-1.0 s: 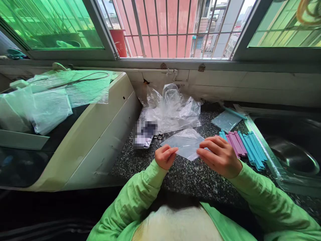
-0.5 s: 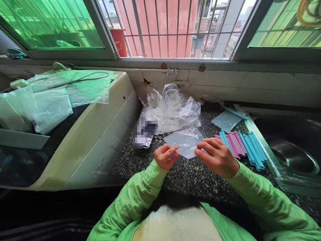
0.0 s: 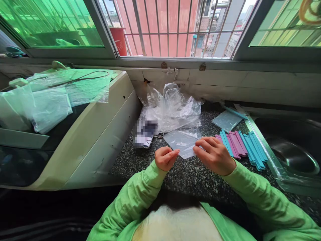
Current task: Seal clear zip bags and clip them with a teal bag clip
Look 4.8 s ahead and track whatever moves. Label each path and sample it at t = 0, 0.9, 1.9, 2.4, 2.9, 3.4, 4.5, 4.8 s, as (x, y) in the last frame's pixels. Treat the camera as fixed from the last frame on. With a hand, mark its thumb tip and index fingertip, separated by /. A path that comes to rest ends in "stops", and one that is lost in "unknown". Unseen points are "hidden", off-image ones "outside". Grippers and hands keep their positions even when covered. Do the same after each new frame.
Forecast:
clear zip bag: (183, 143) (208, 146) (194, 159) (197, 164) (196, 165) (195, 163) (199, 163) (203, 163)
left hand: (177, 154)/(181, 151) (183, 137)/(181, 138) (177, 137)/(174, 139) (177, 137)/(173, 139) (176, 137)/(173, 140) (175, 136)/(173, 140) (178, 141)/(176, 143) (178, 143)/(177, 145)
right hand: (196, 150)/(195, 150) (240, 133)/(241, 135) (208, 133)/(208, 134) (205, 135)/(205, 137) (204, 140)/(206, 137) (209, 138)/(211, 140) stops

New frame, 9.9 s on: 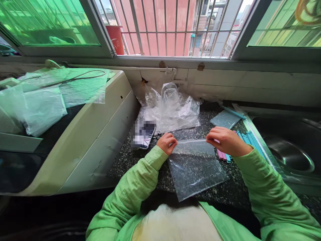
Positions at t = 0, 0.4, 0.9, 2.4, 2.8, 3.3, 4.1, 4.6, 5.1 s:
clear zip bag: (196, 167) (196, 167) (196, 167) (193, 169) (193, 169) (193, 170) (193, 170) (191, 171) (191, 173)
right hand: (207, 139)/(209, 142) (207, 139)/(208, 142) (206, 139)/(208, 142) (202, 141)/(205, 143) (202, 140)/(204, 144) (201, 141)/(202, 143) (201, 140)/(202, 143) (199, 141)/(201, 144) (198, 143)/(199, 146)

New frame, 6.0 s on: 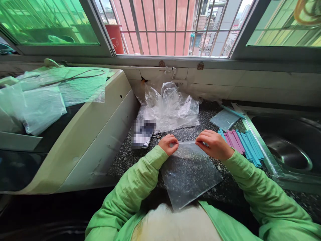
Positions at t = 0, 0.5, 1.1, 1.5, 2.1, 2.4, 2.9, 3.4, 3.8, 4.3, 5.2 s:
left hand: (177, 144)/(177, 145) (179, 145)/(181, 143) (179, 144)/(177, 146) (179, 145)/(178, 146) (179, 143)/(178, 145) (180, 144)/(179, 145) (184, 140)/(183, 142) (185, 141)/(183, 143) (186, 142)/(185, 143) (189, 141)/(188, 141) (190, 141)/(187, 143)

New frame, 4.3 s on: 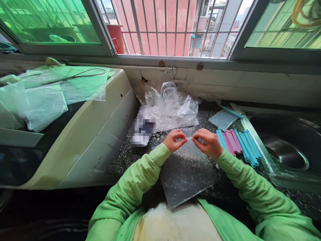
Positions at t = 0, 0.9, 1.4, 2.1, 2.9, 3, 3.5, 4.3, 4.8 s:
clear zip bag: (188, 170) (188, 170) (189, 169) (189, 169) (189, 169) (189, 168) (190, 164) (190, 166) (190, 167)
left hand: (188, 140)/(186, 140) (189, 140)/(186, 142) (184, 141)/(182, 141) (183, 140)/(181, 142) (183, 141)/(182, 142) (182, 141)/(181, 140) (180, 139)/(179, 141) (182, 141)/(180, 143) (183, 142)/(181, 143)

